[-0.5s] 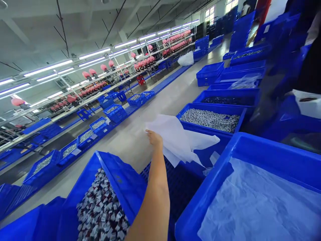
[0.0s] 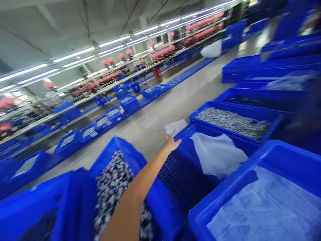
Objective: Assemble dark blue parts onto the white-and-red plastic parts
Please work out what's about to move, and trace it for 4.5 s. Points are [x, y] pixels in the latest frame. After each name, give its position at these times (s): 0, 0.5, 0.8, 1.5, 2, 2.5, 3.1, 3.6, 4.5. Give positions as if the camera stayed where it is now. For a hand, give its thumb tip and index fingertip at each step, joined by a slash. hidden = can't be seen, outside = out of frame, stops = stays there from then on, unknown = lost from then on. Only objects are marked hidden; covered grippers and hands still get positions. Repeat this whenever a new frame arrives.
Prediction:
green plastic basket: hidden hidden [34, 220] outside outside outside outside outside outside
blue crate of dark blue parts: [35, 214] [35, 214] [35, 214] [35, 214] [35, 214] outside outside outside outside
left hand: [180, 139]/[173, 134] outside outside outside outside unknown

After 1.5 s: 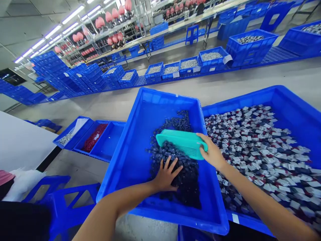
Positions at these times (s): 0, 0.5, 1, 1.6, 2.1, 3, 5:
green plastic basket: [182, 143] [186, 151] [182, 123] [185, 147] [185, 157] [194, 170] [187, 150]
left hand: [179, 191]/[183, 168] [171, 174]/[182, 161] [172, 236]/[174, 218] [172, 230]/[173, 220] [180, 220]/[182, 220] [169, 182]/[153, 170] [177, 169]/[175, 169]
right hand: [201, 146]/[197, 134] [204, 157]/[205, 143] [190, 122]/[176, 116] [196, 148]/[182, 136] [199, 162]/[183, 147] [195, 169]/[207, 159] [181, 169]/[183, 168]

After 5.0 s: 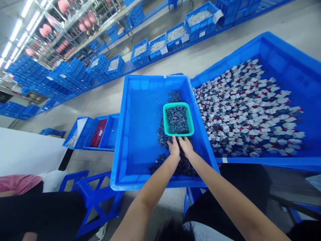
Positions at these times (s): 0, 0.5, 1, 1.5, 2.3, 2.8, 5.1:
handful of dark blue parts: [180, 146] [178, 144] [176, 125] hidden hidden hidden hidden
handful of dark blue parts: hidden hidden hidden [183, 162] [177, 115] hidden hidden
left hand: [173, 137]/[172, 138] [173, 137]/[174, 137] [167, 114]/[165, 116] [181, 175]/[182, 148] [177, 127]/[174, 110] [177, 167]/[182, 145] [160, 122]/[157, 122]
right hand: [178, 137]/[180, 137] [180, 134]/[178, 135] [182, 128]/[182, 124] [189, 170]/[182, 149] [175, 124]/[180, 114] [194, 167]/[182, 148] [188, 125]/[187, 126]

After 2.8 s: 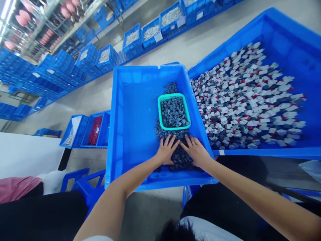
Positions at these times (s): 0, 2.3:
left hand: [174, 163]/[179, 141] [154, 117]/[151, 118]
right hand: [191, 161]/[179, 143] [184, 119]/[183, 121]

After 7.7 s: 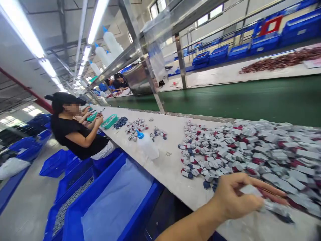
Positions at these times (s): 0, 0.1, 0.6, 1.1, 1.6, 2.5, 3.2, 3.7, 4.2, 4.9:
white-and-red plastic part: [251, 193] [241, 193] [280, 203] [316, 237] outside outside outside outside outside outside
left hand: [268, 202]/[255, 200] [262, 204]/[243, 199] [257, 202]/[263, 196] outside/[295, 235] outside outside outside outside outside outside

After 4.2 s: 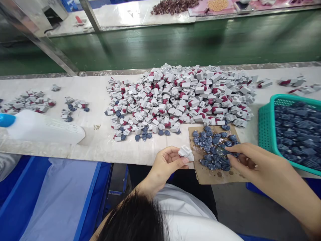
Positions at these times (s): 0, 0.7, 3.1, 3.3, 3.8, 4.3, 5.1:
white-and-red plastic part: [186, 153] [193, 160] [31, 223] [31, 223] hidden hidden hidden
dark blue plastic part: [230, 153] [203, 163] hidden hidden hidden hidden hidden
white-and-red plastic part: hidden hidden [163, 143] [169, 146] [177, 149] [179, 150] [179, 151]
left hand: [192, 159]/[184, 155] [199, 167]/[188, 160] [166, 142]/[161, 135] [174, 148]/[168, 142] [181, 150]/[176, 149] [184, 152]/[178, 149] [182, 153]/[177, 150]
right hand: [229, 158]/[225, 155] [205, 167]/[201, 164] unknown

